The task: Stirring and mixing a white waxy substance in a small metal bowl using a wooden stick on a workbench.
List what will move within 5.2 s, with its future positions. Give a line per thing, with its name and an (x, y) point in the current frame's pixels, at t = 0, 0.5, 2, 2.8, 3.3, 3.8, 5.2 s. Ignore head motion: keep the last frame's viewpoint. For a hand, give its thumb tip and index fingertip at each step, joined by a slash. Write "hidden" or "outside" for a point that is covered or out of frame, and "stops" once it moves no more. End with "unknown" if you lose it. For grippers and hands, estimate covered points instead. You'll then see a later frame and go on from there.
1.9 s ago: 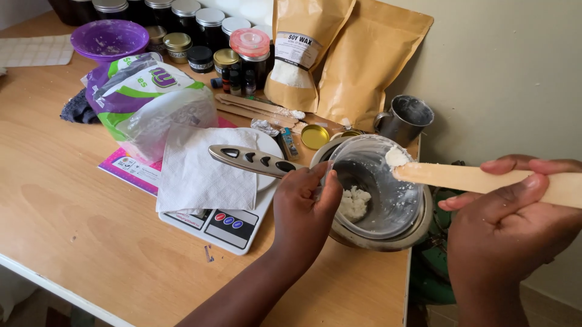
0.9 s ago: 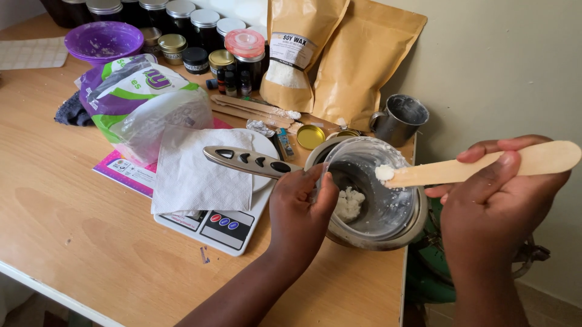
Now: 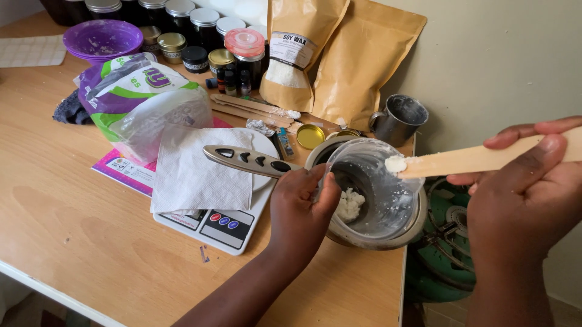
wooden stirring stick: (505, 156) (477, 143) (436, 206) (401, 198) (392, 208) (419, 206) (392, 202)
left hand: (329, 178)/(333, 185) (329, 178)/(334, 179) (336, 174)/(341, 179) (338, 175)/(344, 167) (335, 178)/(338, 183) (333, 176)/(333, 191) (333, 177)/(340, 187)
right hand: (557, 137)/(534, 132) (508, 127)/(501, 122) (462, 207)/(475, 205) (413, 203)/(421, 206) (400, 207)/(404, 211) (426, 201)/(433, 205) (393, 206)/(401, 207)

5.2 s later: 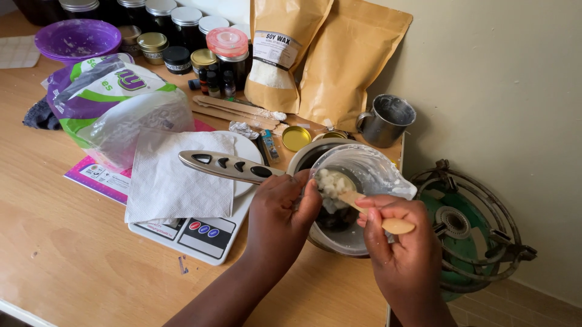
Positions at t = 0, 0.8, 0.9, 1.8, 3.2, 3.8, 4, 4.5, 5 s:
wooden stirring stick: (371, 209) (387, 213) (378, 213) (382, 218) (378, 218) (377, 219) (380, 216) (371, 201) (379, 219)
left hand: (311, 184)/(318, 194) (312, 184)/(317, 194) (313, 185)/(320, 182) (313, 187)/(316, 197) (317, 188)/(308, 212) (316, 188)/(320, 196) (315, 188)/(318, 195) (318, 187)/(318, 196) (312, 187)/(317, 191)
right hand: (373, 213)/(381, 215) (404, 215)/(409, 213) (391, 218)/(391, 213) (381, 217)/(391, 221) (382, 232)/(372, 219) (397, 212)/(385, 215) (399, 219)/(385, 214) (392, 212)/(386, 211) (402, 210)/(387, 211)

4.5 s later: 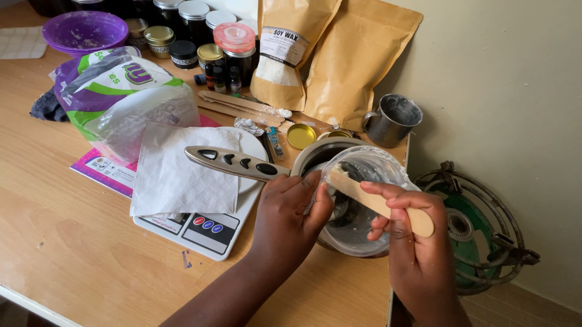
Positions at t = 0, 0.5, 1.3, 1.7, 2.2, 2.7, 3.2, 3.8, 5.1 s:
wooden stirring stick: (377, 201) (384, 219) (380, 193) (377, 223) (406, 208) (406, 200) (407, 204) (400, 209) (413, 196)
left hand: (324, 185)/(323, 194) (318, 185)/(322, 189) (312, 182)/(314, 194) (317, 186)/(318, 200) (314, 183)/(304, 211) (312, 183)/(304, 208) (312, 185)/(301, 211) (315, 186)/(304, 213) (320, 184)/(309, 211)
right hand: (398, 213)/(393, 211) (408, 210)/(393, 211) (400, 208)/(398, 203) (399, 216)/(390, 217) (428, 207)/(420, 204) (422, 201)/(425, 201) (449, 201)/(422, 198) (452, 202)/(425, 206) (451, 189)/(423, 197)

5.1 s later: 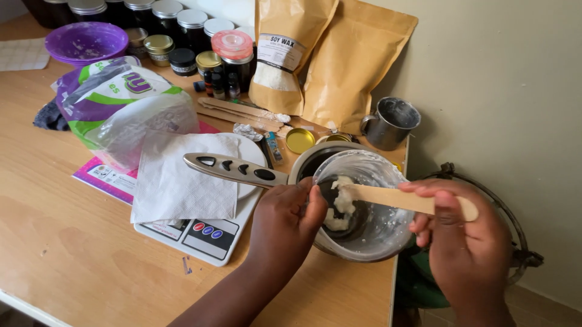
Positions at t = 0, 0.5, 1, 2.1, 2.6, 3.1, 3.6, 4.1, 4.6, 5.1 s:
wooden stirring stick: (407, 200) (388, 215) (375, 199) (416, 196) (382, 220) (409, 225) (406, 213) (376, 166) (350, 215) (386, 204)
right hand: (445, 193)/(418, 201) (410, 204)/(386, 204) (401, 203)/(377, 200) (465, 188)/(442, 194) (406, 204)/(387, 211) (449, 217)/(444, 224) (414, 210)/(426, 207) (386, 159)/(376, 156) (349, 223)/(353, 231) (396, 221)/(403, 206)

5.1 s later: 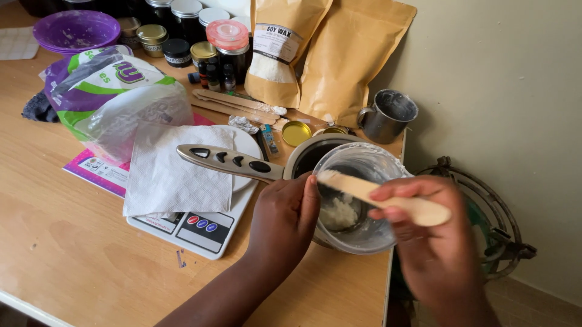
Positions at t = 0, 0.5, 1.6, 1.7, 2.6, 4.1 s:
wooden stirring stick: (382, 195) (384, 227) (399, 190) (404, 186) hidden hidden
right hand: (392, 212)/(399, 197) (395, 224)/(365, 226) (419, 190)/(412, 193) (432, 181)/(424, 186) unknown

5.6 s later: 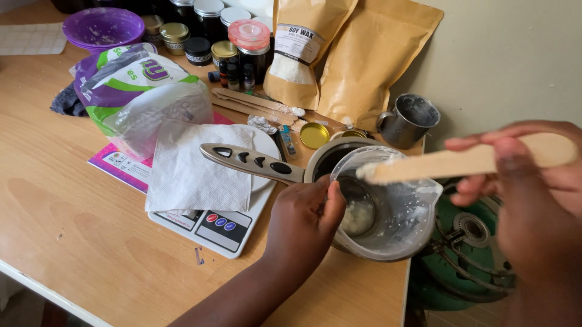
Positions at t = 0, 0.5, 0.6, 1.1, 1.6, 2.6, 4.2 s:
wooden stirring stick: (468, 162) (501, 156) (483, 146) (466, 167) (429, 156) (401, 223) (521, 148)
left hand: (335, 185)/(314, 218) (335, 185)/(314, 218) (336, 185)/(313, 218) (333, 185)/(318, 215) (333, 183)/(314, 215) (341, 187)/(325, 216) (337, 180)/(319, 210)
right hand: (510, 137)/(493, 141) (543, 128)/(522, 128) (526, 113)/(510, 117) (486, 149)/(475, 149) (456, 129)/(449, 130) (425, 227)/(408, 218) outside/(563, 106)

